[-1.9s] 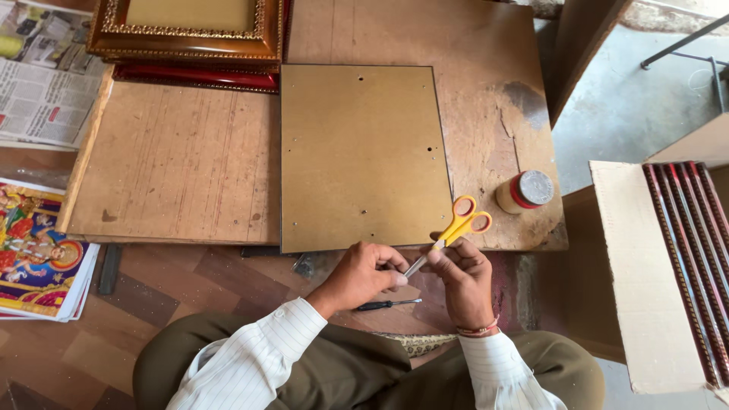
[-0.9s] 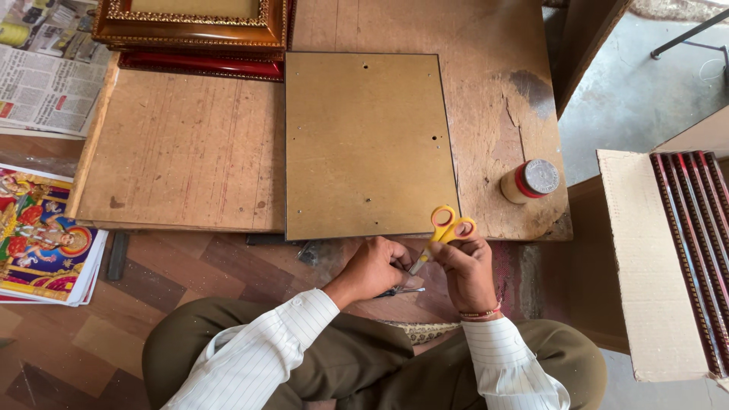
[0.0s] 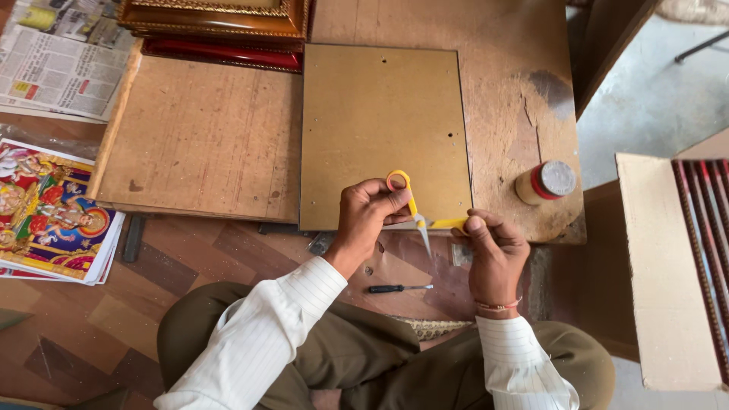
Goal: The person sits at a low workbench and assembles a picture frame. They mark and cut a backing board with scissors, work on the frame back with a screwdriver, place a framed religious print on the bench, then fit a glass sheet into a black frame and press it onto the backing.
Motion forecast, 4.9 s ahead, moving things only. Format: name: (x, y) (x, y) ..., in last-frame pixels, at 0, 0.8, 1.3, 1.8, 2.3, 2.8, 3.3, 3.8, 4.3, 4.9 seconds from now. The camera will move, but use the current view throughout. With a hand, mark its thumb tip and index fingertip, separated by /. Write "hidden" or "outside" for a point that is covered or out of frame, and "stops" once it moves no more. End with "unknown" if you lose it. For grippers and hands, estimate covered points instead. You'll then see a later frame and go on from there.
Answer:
yellow-handled scissors: (421, 222) (460, 217) (482, 207) (465, 224) (448, 225) (459, 249) (467, 237) (455, 229) (460, 220) (452, 220)
tan frame backing board: (385, 138) (391, 135) (402, 145) stops
left hand: (407, 195)/(409, 196) (331, 182)/(306, 163) (396, 198)/(391, 188) (449, 244)/(454, 218) (438, 233)/(447, 204) (436, 229)/(447, 201) (412, 215)/(417, 198) (415, 216)/(421, 204) (415, 216)/(422, 207) (413, 213)/(417, 215)
right hand: (472, 219)/(468, 210) (459, 214)/(457, 207) (469, 209)/(479, 199) (453, 240)/(463, 219) (457, 281)/(448, 220) (456, 246)/(460, 238) (455, 233)/(458, 226) (449, 227)/(453, 219) (451, 221)/(452, 215) (447, 224)/(448, 213)

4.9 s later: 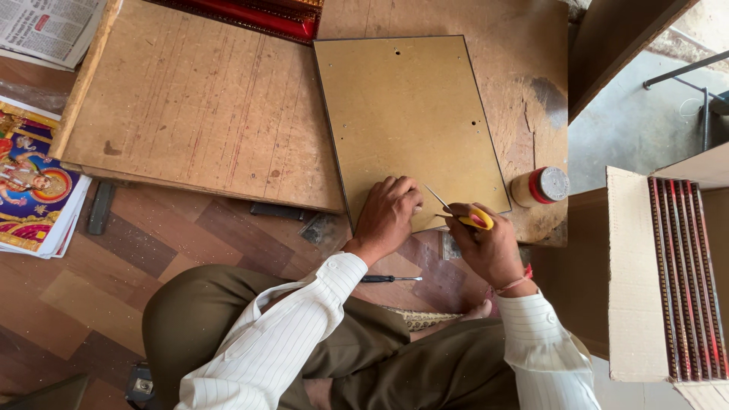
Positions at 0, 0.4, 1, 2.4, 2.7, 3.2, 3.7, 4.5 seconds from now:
yellow-handled scissors: (461, 216) (468, 211) (453, 213) (464, 216) (515, 225) (400, 269) stops
left hand: (412, 206)/(416, 208) (420, 206)/(416, 208) (418, 208)/(416, 208) (416, 206)/(413, 206) (419, 210)/(415, 208) (432, 211)/(428, 210) (422, 206)/(425, 206) (428, 211)/(428, 210)
right hand: (450, 219)/(451, 209) (451, 211)/(455, 203) (444, 218)/(447, 202) (452, 221)/(453, 209) (485, 229)/(483, 218) (414, 269)/(405, 262) (447, 222)/(447, 217) (439, 222)/(437, 218)

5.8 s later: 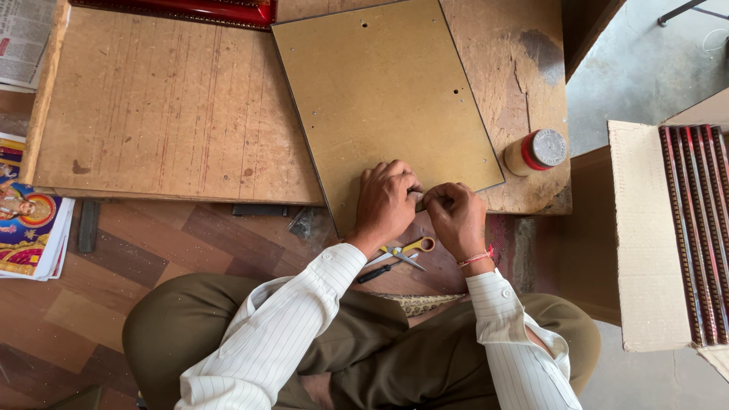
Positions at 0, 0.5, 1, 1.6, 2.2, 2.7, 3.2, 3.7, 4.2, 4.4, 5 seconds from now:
black-handled screwdriver: (380, 270) (380, 270) (380, 270) (380, 270) (380, 270) (380, 270) (380, 270) (380, 270) (380, 270) (380, 270) (366, 276)
left hand: (415, 194)/(417, 191) (416, 192)/(417, 193) (412, 192)/(417, 191) (406, 193)/(417, 191) (418, 189)/(417, 191) (414, 187)/(415, 190) (415, 192)/(416, 191) (417, 192)/(417, 192) (412, 188)/(414, 187) (411, 189)/(413, 186) (418, 213)/(418, 185)
right hand: (432, 199)/(431, 196) (431, 197)/(432, 195) (430, 199)/(429, 197) (431, 197)/(430, 196) (432, 198)/(429, 193) (432, 197)/(427, 194) (431, 200)/(430, 194) (431, 199)/(430, 193) (428, 192)/(428, 189) (439, 193)/(438, 190) (371, 275)/(369, 262)

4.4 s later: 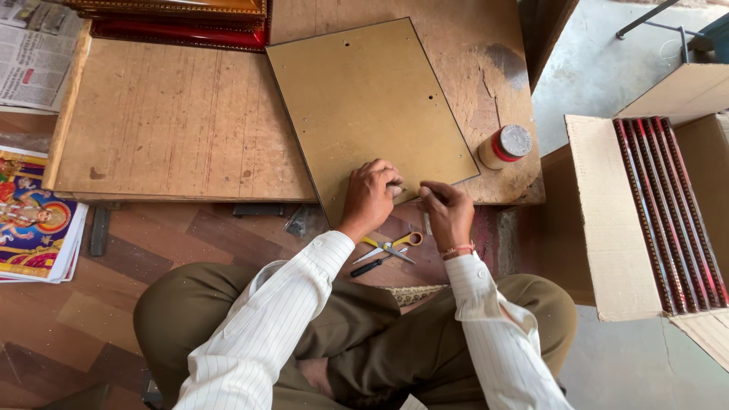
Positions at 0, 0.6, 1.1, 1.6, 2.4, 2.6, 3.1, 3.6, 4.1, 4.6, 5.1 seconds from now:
black-handled screwdriver: (372, 264) (359, 272) (412, 237) (427, 194) (425, 194) (427, 198) (417, 198) (419, 195) (426, 194) (413, 193) (412, 195)
left hand: (397, 187)/(399, 184) (404, 208)/(403, 182) (399, 189)/(407, 184) (406, 189)/(406, 190) (404, 189)/(406, 190) (405, 188)/(406, 189) (407, 186)/(408, 190) (406, 184)/(411, 191) stops
right hand: (422, 190)/(423, 188) (365, 274)/(363, 263) (415, 249)/(419, 219) (439, 204)/(449, 186) (431, 202)/(441, 189) (428, 203)/(446, 197) (428, 210)/(434, 204) (441, 198)/(439, 204) (446, 204)/(444, 199) (437, 199)/(434, 196) (436, 202)/(432, 199)

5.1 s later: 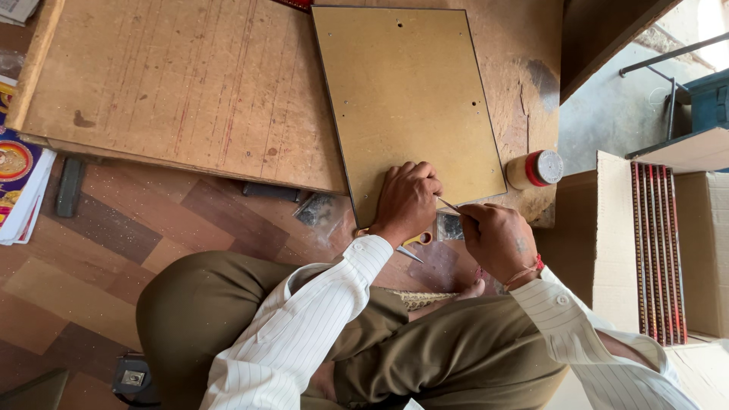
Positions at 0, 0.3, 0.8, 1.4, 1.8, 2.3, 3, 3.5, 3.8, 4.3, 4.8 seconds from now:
black-handled screwdriver: (457, 210) (455, 209) (456, 208) (488, 203) (452, 226) (478, 215) (468, 209) stops
right hand: (464, 215)/(459, 211) (464, 216)/(459, 211) (465, 214)/(461, 211) (492, 204)/(481, 202) (457, 230)/(448, 225) (478, 221)/(483, 206) (472, 213)/(499, 193) (469, 212)/(489, 192) (468, 212)/(486, 195) (466, 212)/(483, 196) (462, 211)/(483, 191)

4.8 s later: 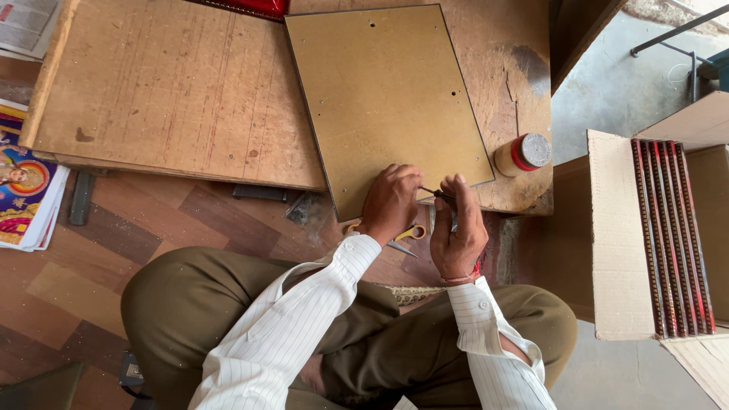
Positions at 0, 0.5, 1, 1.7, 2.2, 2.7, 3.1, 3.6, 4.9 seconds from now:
black-handled screwdriver: (443, 195) (451, 196) (451, 193) (449, 207) (438, 200) (461, 198) (448, 197) (444, 195) (455, 194)
right hand: (443, 199)/(459, 176) (442, 192)/(465, 180) (443, 188)/(459, 187) (438, 197)/(459, 208) (451, 219)/(451, 208) (460, 189)/(452, 200) (450, 199)/(452, 196) (449, 200)/(450, 203) (456, 198)/(458, 197)

